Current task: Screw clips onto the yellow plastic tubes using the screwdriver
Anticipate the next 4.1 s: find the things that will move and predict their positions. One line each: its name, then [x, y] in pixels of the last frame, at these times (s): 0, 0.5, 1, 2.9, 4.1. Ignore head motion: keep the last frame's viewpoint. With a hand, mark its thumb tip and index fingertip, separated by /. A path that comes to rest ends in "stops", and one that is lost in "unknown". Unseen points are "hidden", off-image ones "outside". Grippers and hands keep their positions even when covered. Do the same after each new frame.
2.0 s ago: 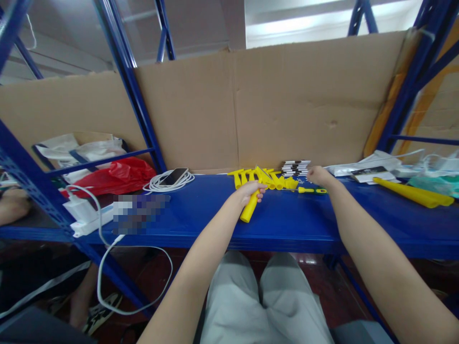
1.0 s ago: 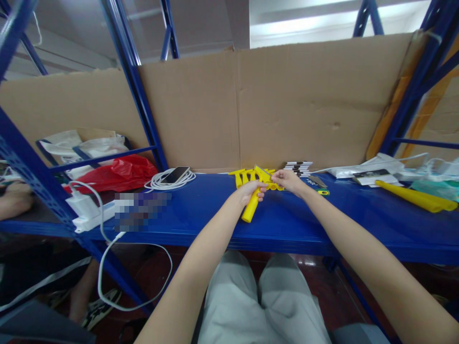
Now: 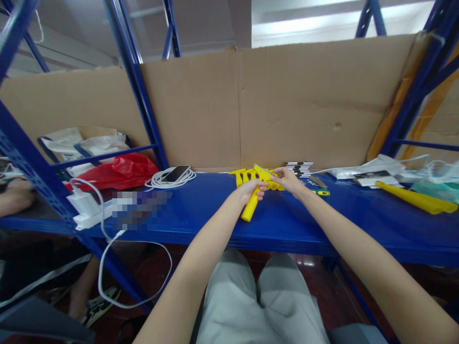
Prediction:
green and yellow screwdriver: [318, 193] [318, 193] [318, 193] hidden [287, 165]
left hand: [268, 185]/[267, 181] [270, 186]/[267, 182] [269, 181]/[270, 182] [258, 183]/[255, 180] [260, 184]/[258, 181]

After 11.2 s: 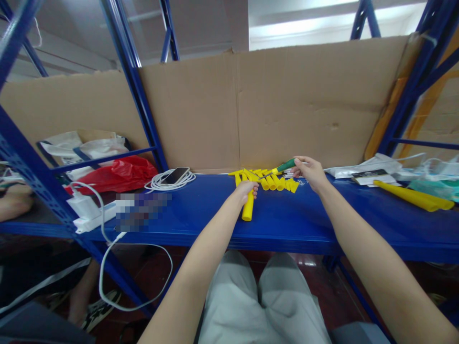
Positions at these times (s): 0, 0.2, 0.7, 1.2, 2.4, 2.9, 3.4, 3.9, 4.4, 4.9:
right hand: [292, 158]/[292, 159] [290, 160]/[291, 160] [291, 158]/[292, 158] [290, 160]/[291, 160] [291, 158]/[294, 162] [291, 156]/[299, 167] [291, 160]/[296, 171] [288, 166]/[291, 174] [291, 160]/[295, 168] [290, 164]/[294, 170]

